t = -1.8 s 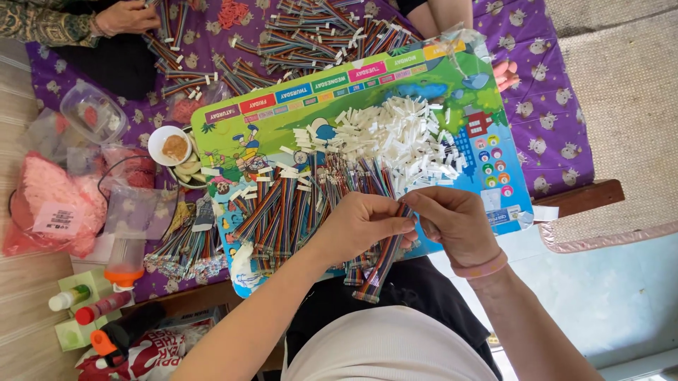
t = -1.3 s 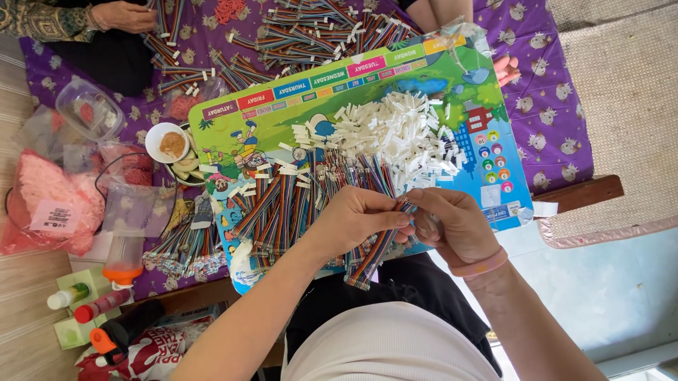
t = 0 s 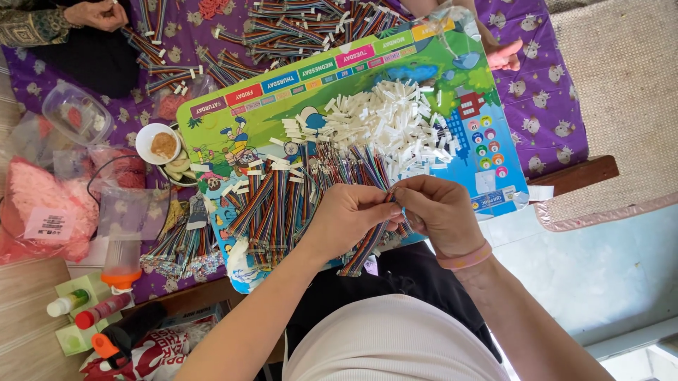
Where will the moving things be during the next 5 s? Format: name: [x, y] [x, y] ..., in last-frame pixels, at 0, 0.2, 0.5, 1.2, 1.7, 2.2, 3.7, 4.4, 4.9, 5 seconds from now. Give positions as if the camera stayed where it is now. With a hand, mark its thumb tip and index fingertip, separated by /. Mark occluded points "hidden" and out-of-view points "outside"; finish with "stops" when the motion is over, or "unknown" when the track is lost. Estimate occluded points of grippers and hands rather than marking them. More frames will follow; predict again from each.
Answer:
multicolored ribbon cable: [373, 235] [374, 236] [376, 231] [376, 233] [376, 236] [374, 236] [359, 234] [355, 238] [346, 235] [346, 235]
small white plastic connector: hidden hidden hidden hidden hidden hidden [419, 226] [405, 217] [403, 222] [403, 223]
left hand: [399, 208]/[403, 212] [399, 207]/[404, 210] [400, 205]/[403, 206] [402, 204]/[404, 205] [403, 209]/[406, 206] [401, 208]/[406, 208] [394, 215]/[399, 217] [397, 228]/[402, 230] [392, 234]/[393, 237] [391, 233]/[391, 237]
right hand: [398, 194]/[392, 190] [396, 191]/[394, 190] [398, 191]/[394, 190] [398, 185]/[388, 183] [400, 179]/[389, 181] [406, 183]/[393, 194] [407, 212]/[395, 194] [401, 222]/[393, 217] [414, 226]/[400, 213] [413, 227]/[399, 213]

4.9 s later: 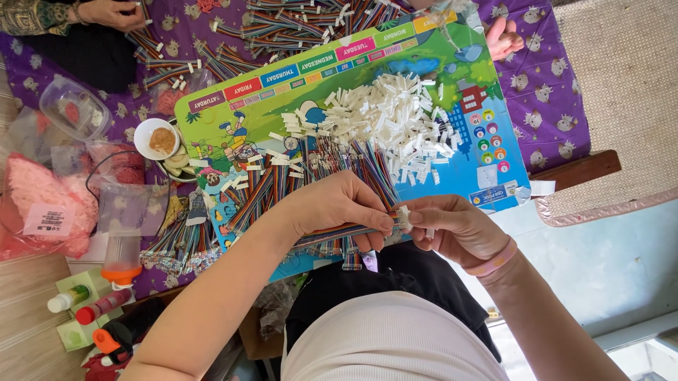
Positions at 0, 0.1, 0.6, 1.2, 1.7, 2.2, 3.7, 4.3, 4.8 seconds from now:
multicolored ribbon cable: hidden hidden hidden hidden hidden hidden [395, 150] [380, 160] [375, 163]
left hand: [392, 228]/[393, 231] [391, 227]/[391, 232] [390, 228]/[392, 234] [390, 225]/[390, 232] [382, 223]/[387, 237] [381, 206]/[382, 222] [398, 201]/[408, 195] [405, 195]/[411, 194] [408, 192]/[413, 195]
right hand: [415, 221]/[400, 207] [413, 221]/[399, 208] [410, 221]/[399, 211] [399, 221]/[396, 218] [395, 223]/[394, 218] [399, 209]/[397, 205] [397, 214]/[401, 226] [403, 217]/[398, 221] [400, 206]/[400, 220]

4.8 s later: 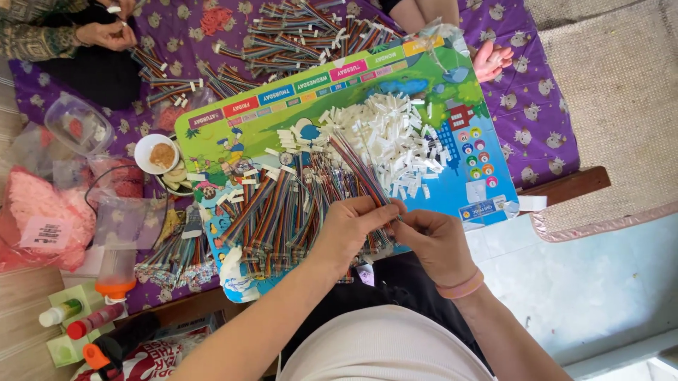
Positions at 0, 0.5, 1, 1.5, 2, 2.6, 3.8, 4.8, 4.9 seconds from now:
multicolored ribbon cable: [364, 178] [371, 179] [377, 210] [377, 245] [372, 250] [364, 248] [357, 244] [352, 251] [352, 252]
left hand: [395, 206]/[401, 208] [393, 193]/[399, 194] [368, 159]/[378, 158] [407, 212]/[411, 214] [401, 216]/[407, 213] [395, 220]/[402, 221] [385, 209]/[392, 207] [387, 220]/[391, 219] [387, 222]/[390, 221]
right hand: [389, 219]/[389, 233] [393, 225]/[396, 240] [396, 253]/[399, 262] [401, 188]/[397, 193] [405, 192]/[395, 196] [400, 195]/[411, 211] [399, 187]/[391, 201] [400, 186]/[394, 210] [400, 190]/[396, 211]

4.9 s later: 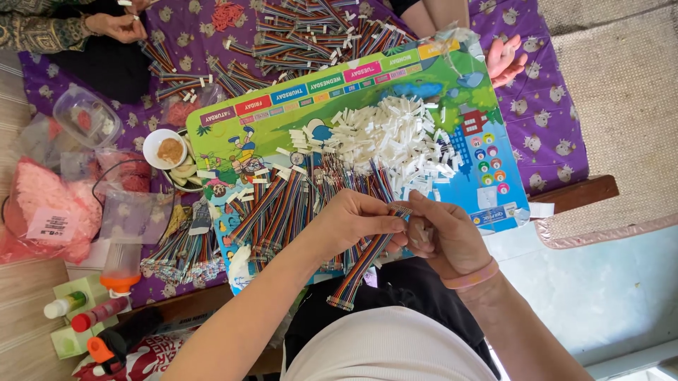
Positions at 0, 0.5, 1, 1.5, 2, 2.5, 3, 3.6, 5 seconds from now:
multicolored ribbon cable: [366, 257] [373, 235] [361, 247] [353, 254] [336, 252] [332, 248] [337, 251] [342, 252] [354, 246]
left hand: [403, 228]/[406, 227] [399, 210]/[402, 214] [397, 230]/[404, 233] [400, 248]/[405, 250] [382, 250]/[384, 254] [379, 248]/[380, 253] [383, 249]/[385, 253] [390, 247]/[392, 251] [402, 245]/[404, 249]
right hand: [415, 196]/[410, 217] [408, 191]/[399, 200] [404, 226]/[395, 209] [405, 236]/[395, 229] [405, 239]/[392, 228] [404, 236]/[391, 228] [401, 237]/[388, 236] [403, 234]/[397, 237] [420, 236]/[407, 226]

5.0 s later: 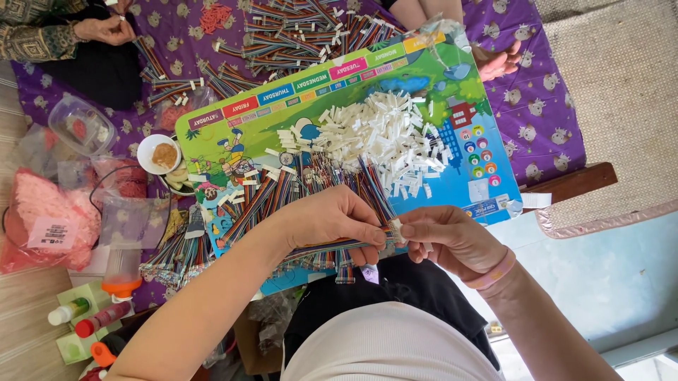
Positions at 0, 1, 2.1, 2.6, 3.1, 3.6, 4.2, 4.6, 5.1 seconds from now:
multicolored ribbon cable: [339, 244] [335, 250] [341, 241] [343, 238] [346, 235] [250, 220] hidden hidden hidden
left hand: [385, 241]/[388, 245] [378, 242]/[381, 249] [372, 229]/[377, 243] [376, 235]/[380, 247] [378, 228]/[379, 245] [264, 192]/[263, 188] [300, 204]/[296, 186] [313, 211]/[311, 197] [383, 226]/[381, 216]
right hand: [406, 232]/[393, 222] [394, 231]/[388, 224] [390, 233]/[389, 230] [392, 228]/[388, 225] [391, 224]/[388, 221] [416, 210]/[412, 216] [415, 140]/[437, 118] [402, 151]/[412, 144] [419, 115]/[416, 128]

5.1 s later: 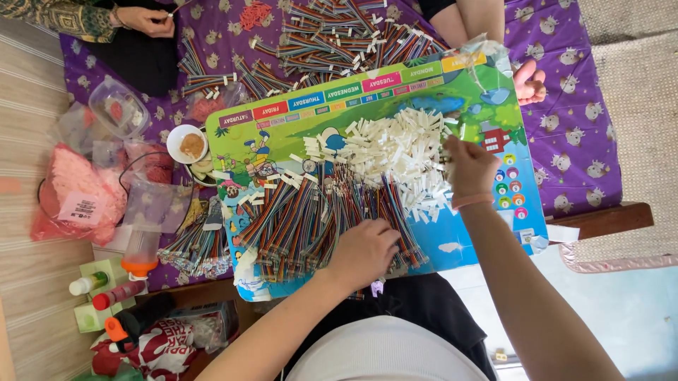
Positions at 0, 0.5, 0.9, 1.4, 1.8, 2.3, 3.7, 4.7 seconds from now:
multicolored ribbon cable: [396, 217] [398, 204] [373, 184] [381, 182] [387, 201] [395, 232] [373, 268] [370, 266]
handful of white plastic connectors: [458, 159] [459, 175] [437, 198] [427, 250] [442, 248] hidden [433, 234] [428, 242]
left hand: [399, 247]/[398, 236] [411, 248]/[421, 234] [367, 183]/[377, 167] [403, 233]/[413, 219] [399, 199]/[409, 191] [395, 176]/[405, 179] [411, 236]/[414, 236] [402, 236]/[404, 238]
right hand: [449, 136]/[444, 150] [468, 154]/[463, 156] [432, 168]/[418, 169] [407, 234]/[401, 233] [411, 242]/[408, 248] [421, 269]/[412, 266] [410, 207]/[403, 212] [409, 213]/[409, 228]

